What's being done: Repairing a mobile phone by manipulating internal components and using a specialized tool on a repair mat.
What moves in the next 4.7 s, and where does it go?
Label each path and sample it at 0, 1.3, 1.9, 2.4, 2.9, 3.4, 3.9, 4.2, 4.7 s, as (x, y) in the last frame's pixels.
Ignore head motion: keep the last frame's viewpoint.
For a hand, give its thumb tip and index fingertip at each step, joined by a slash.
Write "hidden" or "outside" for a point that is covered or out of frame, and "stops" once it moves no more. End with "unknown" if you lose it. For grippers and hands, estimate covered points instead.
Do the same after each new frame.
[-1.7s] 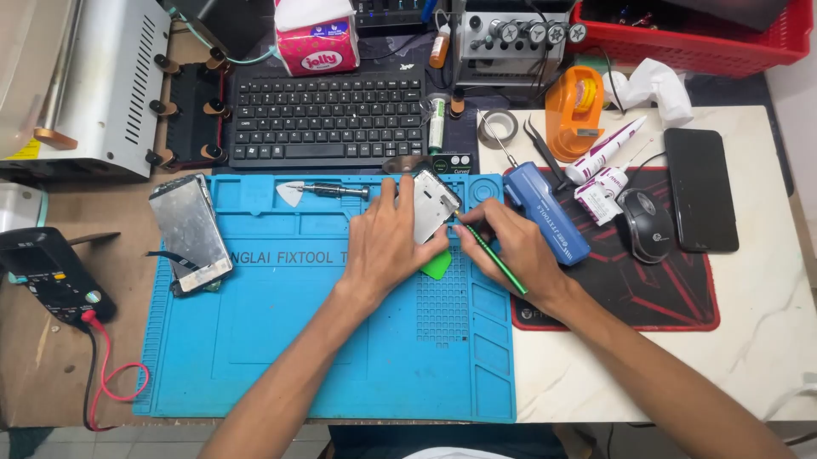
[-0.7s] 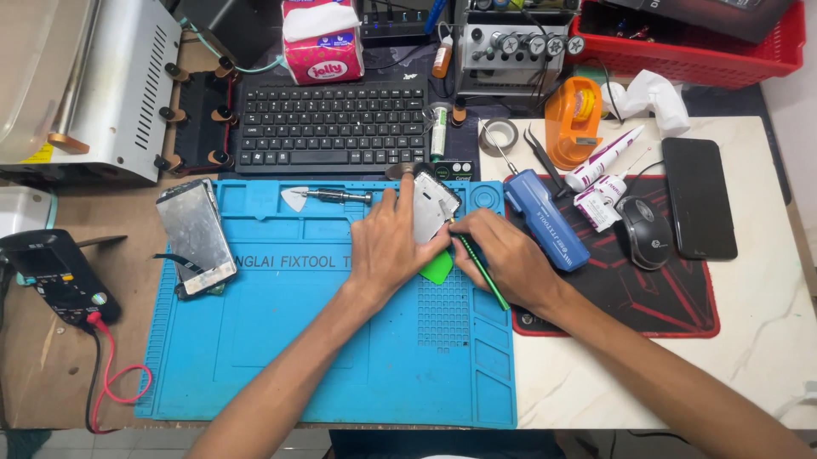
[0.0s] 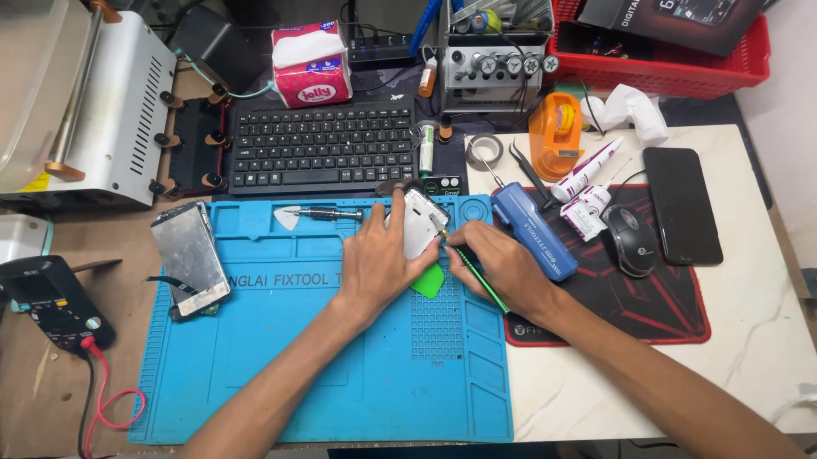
right hand: (448, 249)/(448, 244) (454, 253)/(458, 252) (457, 249)/(464, 250) (457, 250)/(462, 254) (452, 245)/(457, 244) (456, 248)/(465, 250) (452, 246)/(456, 247) (452, 244)/(459, 243) (454, 248)/(463, 249)

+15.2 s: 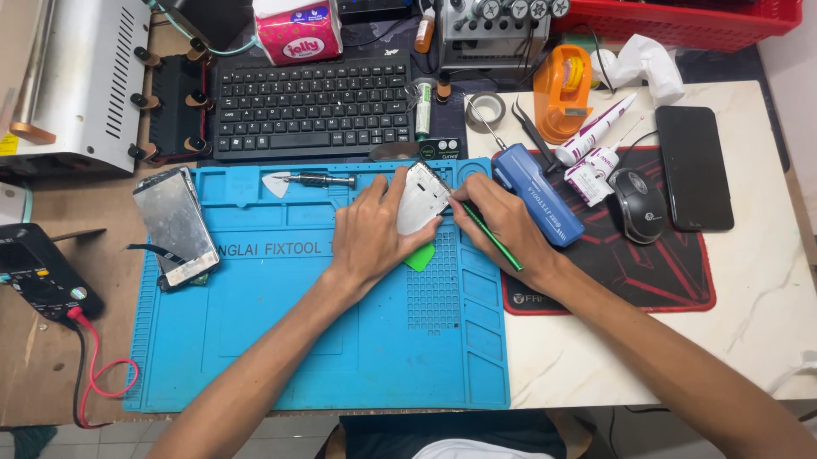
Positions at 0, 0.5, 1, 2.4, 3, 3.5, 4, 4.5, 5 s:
silver phone frame: (411, 205) (411, 206) (412, 207) (414, 212) (415, 212) (423, 212) (428, 214) (422, 237) (405, 242)
green-handled precision knife: (489, 235) (489, 232) (497, 232) (484, 241) (485, 241) (486, 232) (495, 233) (493, 231) (466, 225)
left hand: (443, 218)/(404, 170) (444, 219)/(405, 170) (447, 220)/(407, 168) (448, 224)/(408, 175) (448, 225)/(412, 173) (449, 228)/(417, 169) (425, 217)/(425, 181) (433, 221)/(438, 190) (403, 186)/(413, 189)
right hand: (450, 201)/(453, 203) (450, 201)/(453, 202) (450, 195)/(456, 195) (449, 206)/(452, 211) (449, 203)/(454, 210) (454, 187)/(450, 175) (458, 184)/(452, 181) (461, 182)/(457, 181) (427, 177)/(430, 173)

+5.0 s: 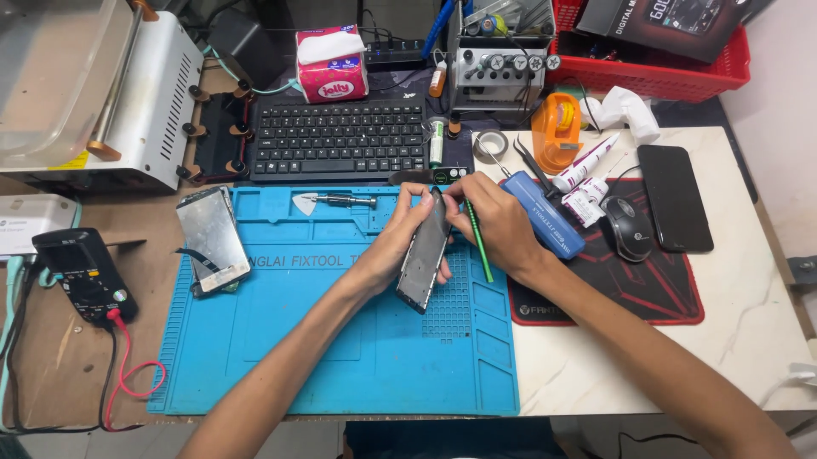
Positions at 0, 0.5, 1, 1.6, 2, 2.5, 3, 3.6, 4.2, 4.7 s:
silver phone frame: (425, 251) (420, 249) (422, 248) (425, 244) (354, 189) (355, 190) (363, 191) (371, 192) (372, 192) (382, 191)
green-handled precision knife: (479, 238) (459, 235) (459, 237) (460, 236) (451, 228) (443, 239) (450, 240) (456, 246) (457, 230) (481, 217)
left hand: (427, 199)/(434, 204) (423, 200)/(424, 198) (424, 204)/(425, 202) (409, 199)/(414, 197) (318, 148)/(344, 147) (324, 152)/(355, 145) (350, 164)/(358, 148) (363, 174)/(368, 146) (361, 172)/(367, 147) (374, 172)/(374, 145)
right hand: (445, 196)/(448, 193) (432, 195)/(436, 195) (435, 195)/(435, 194) (435, 194)/(436, 196) (431, 190)/(432, 189) (423, 200)/(419, 197) (425, 204)/(421, 200) (420, 212)/(428, 215) (425, 192)/(417, 187) (443, 183)/(456, 180)

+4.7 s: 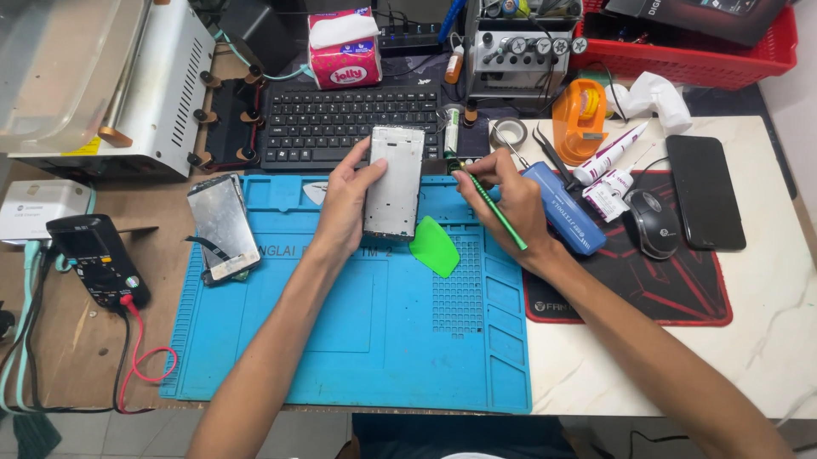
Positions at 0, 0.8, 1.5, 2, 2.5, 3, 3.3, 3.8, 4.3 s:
silver phone frame: (393, 182) (435, 216) (437, 221) (439, 221) (440, 223) (440, 223) (438, 217) (435, 204) (436, 221)
green-handled precision knife: (495, 210) (516, 240) (507, 257) (506, 256) (502, 251) (498, 245) (508, 250) (516, 259) (504, 255)
left hand: (385, 162)/(385, 134) (454, 223)/(434, 176) (464, 231)/(432, 184) (464, 231)/(433, 185) (463, 233)/(434, 188) (466, 235)/(436, 188) (464, 229)/(432, 179) (465, 217)/(424, 164) (466, 234)/(431, 189)
right hand: (456, 174)/(470, 172) (481, 209)/(480, 195) (478, 229)/(482, 229) (476, 227)/(482, 229) (473, 223)/(479, 225) (467, 218)/(472, 217) (479, 215)/(476, 211) (482, 228)/(484, 222) (472, 227)/(474, 224)

